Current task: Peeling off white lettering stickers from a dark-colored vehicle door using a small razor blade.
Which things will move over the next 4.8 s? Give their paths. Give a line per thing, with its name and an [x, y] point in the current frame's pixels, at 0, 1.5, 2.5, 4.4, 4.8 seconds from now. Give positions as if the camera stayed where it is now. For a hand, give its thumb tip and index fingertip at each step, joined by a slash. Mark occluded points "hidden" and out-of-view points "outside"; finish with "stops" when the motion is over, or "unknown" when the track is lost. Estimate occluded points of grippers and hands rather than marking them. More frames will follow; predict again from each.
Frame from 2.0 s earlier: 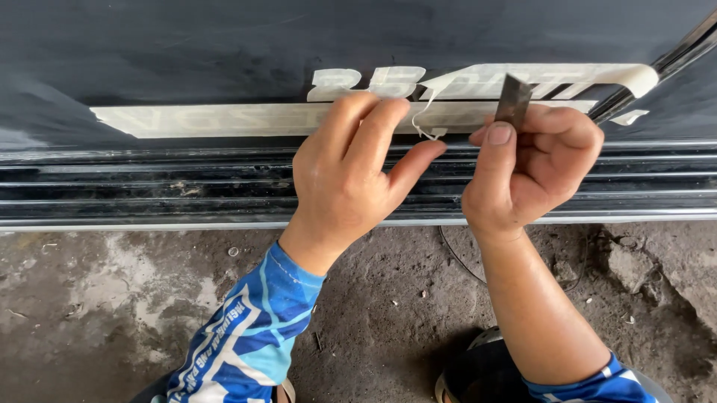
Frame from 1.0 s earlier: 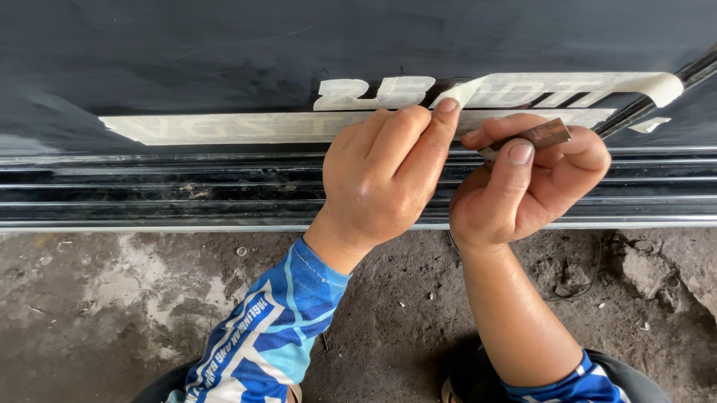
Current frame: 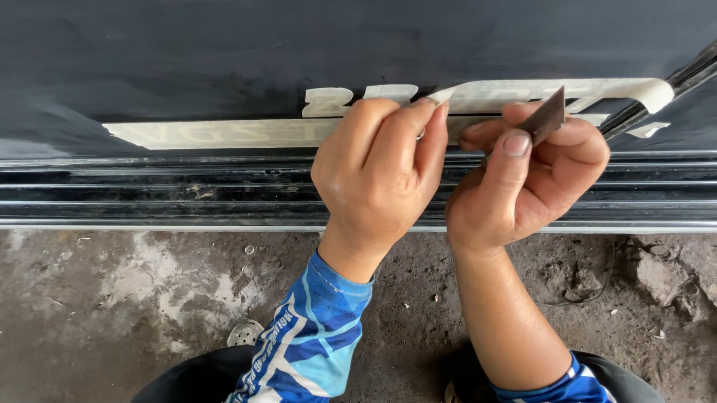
small metal razor blade: [542, 121] [501, 129] [526, 103] [446, 108] [436, 112]
peeling strip of white tape: [459, 93] [445, 91] [449, 99] [486, 113] [486, 113]
left hand: [443, 103]/[428, 107] [410, 119]/[401, 114] [401, 165]/[392, 140] [408, 173]/[387, 130] [405, 176]/[386, 137]
right hand: [524, 136]/[547, 134] [491, 137]/[514, 136] [506, 130]/[536, 84] [574, 144]/[546, 139] [499, 136]/[468, 128]

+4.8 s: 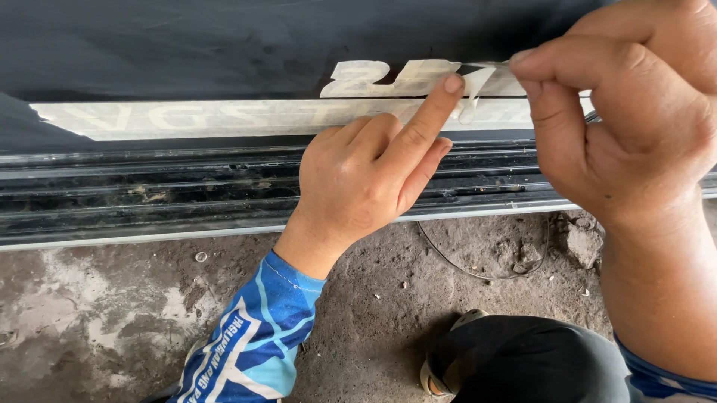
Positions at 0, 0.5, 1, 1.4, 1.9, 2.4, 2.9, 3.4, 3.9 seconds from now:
small metal razor blade: [488, 65] [485, 85] [487, 91] [552, 89] [492, 67] [473, 67] [472, 67] [474, 64] [476, 62]
left hand: [441, 138]/[451, 90] [444, 138]/[455, 83] [442, 133]/[452, 77] [449, 121]/[487, 82] [434, 136]/[447, 79] [428, 132]/[438, 75] [436, 129]/[437, 75] [426, 132]/[436, 75] [432, 124]/[435, 72]
right hand: [554, 87]/[531, 79] [519, 101]/[503, 105] [508, 96]/[502, 108] [573, 98]/[597, 91] [540, 71]/[514, 85] [508, 79]/[488, 87] [509, 83]/[486, 88] [509, 83]/[488, 89] [533, 82]/[498, 92]

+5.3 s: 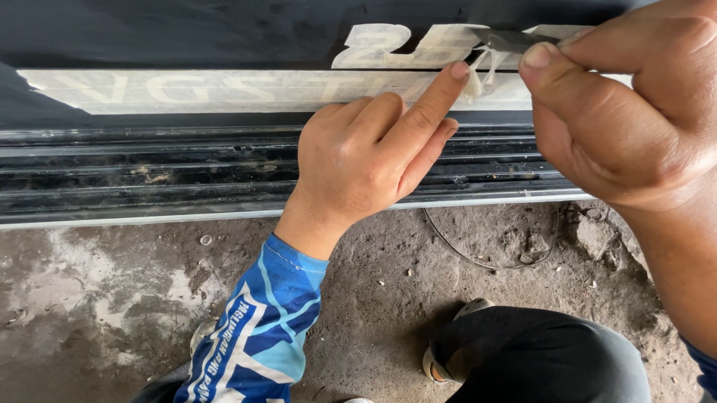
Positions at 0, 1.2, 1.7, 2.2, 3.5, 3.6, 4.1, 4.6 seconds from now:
small metal razor blade: [513, 41] [531, 45] [527, 43] [523, 41] [491, 104] [480, 126] [516, 38] [504, 45]
left hand: [445, 119]/[465, 69] [447, 117]/[457, 70] [447, 125]/[470, 58] [462, 123]/[477, 49] [428, 131]/[409, 63] [465, 137]/[451, 67] [460, 119]/[458, 49] [462, 125]/[458, 41]
right hand: [571, 69]/[540, 78] [563, 75]/[555, 78] unknown

